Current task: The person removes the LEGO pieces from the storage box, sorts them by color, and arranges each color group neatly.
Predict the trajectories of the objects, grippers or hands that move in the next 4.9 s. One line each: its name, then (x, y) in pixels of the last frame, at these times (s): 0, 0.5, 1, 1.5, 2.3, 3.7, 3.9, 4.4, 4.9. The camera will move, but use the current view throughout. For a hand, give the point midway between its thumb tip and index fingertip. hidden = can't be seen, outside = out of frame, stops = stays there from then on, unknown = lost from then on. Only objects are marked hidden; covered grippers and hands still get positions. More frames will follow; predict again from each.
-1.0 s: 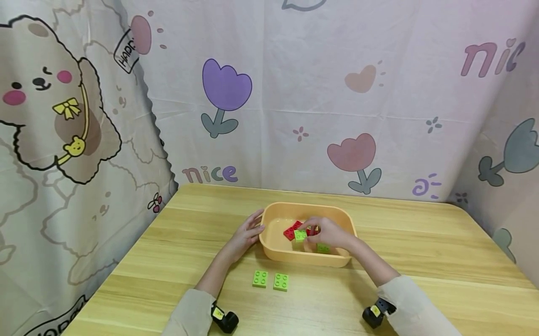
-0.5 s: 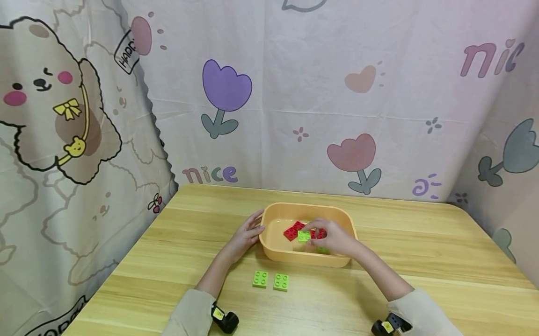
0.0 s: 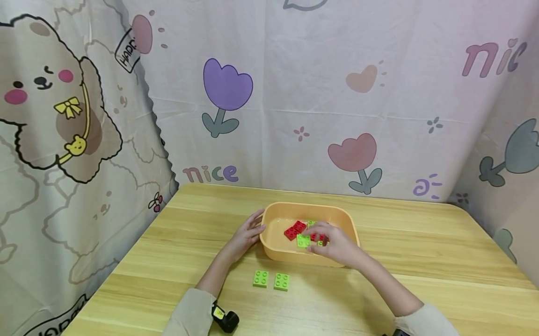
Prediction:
lime green LEGO brick: (304, 241) (304, 254) (306, 267) (305, 277) (304, 282) stops
right hand: (300, 245) (301, 259) (302, 272) (301, 282) (301, 288) stops

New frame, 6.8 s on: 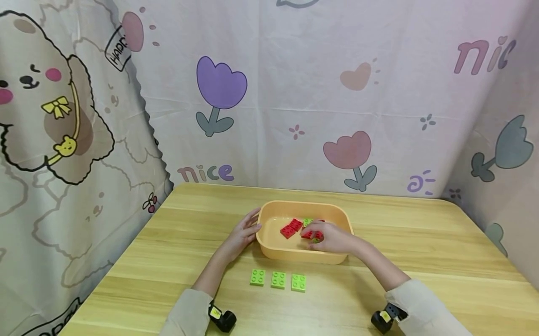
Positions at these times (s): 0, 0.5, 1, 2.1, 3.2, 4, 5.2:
lime green LEGO brick: (316, 240) (310, 239) (308, 241) (307, 243) (305, 234) (310, 233) (324, 269)
right hand: (300, 244) (293, 243) (305, 242) (303, 246) (301, 237) (306, 236) (320, 272)

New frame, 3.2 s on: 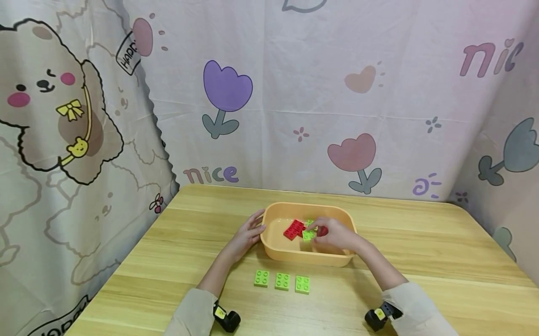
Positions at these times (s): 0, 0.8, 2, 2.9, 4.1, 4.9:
lime green LEGO brick: (309, 235) (314, 234) (328, 269) (325, 285) stops
right hand: (305, 239) (310, 237) (324, 274) (321, 290) stops

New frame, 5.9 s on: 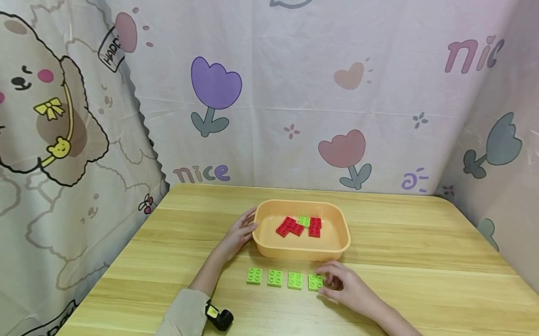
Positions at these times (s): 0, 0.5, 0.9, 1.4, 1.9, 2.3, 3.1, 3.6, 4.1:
right hand: (312, 285) (316, 276) (309, 256) (301, 228) (299, 221) (298, 221) (297, 227) stops

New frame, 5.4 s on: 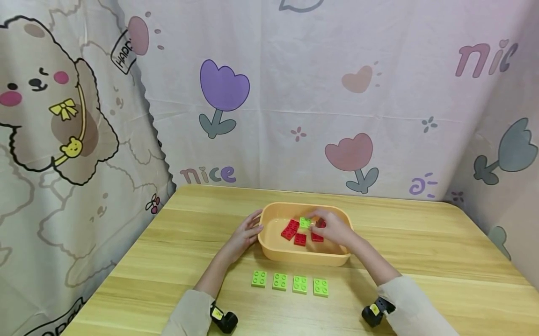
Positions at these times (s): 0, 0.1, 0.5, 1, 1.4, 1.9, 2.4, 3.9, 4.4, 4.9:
lime green LEGO brick: (305, 223) (307, 224) (312, 230) (326, 242) (333, 253) (340, 265) (344, 276) (342, 288) stops
right hand: (302, 226) (304, 227) (310, 234) (325, 246) (332, 258) (339, 270) (344, 281) (340, 293) stops

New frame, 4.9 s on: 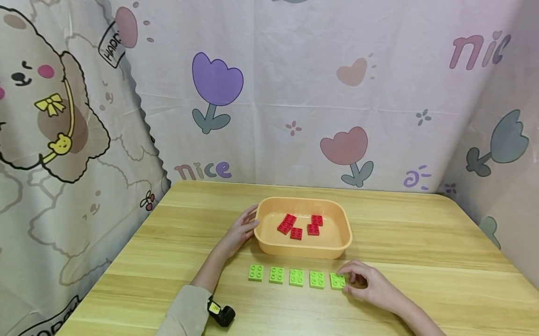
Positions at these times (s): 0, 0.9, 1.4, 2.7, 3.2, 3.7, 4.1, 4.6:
right hand: (337, 286) (338, 281) (338, 273) (300, 234) (294, 232) (292, 233) stops

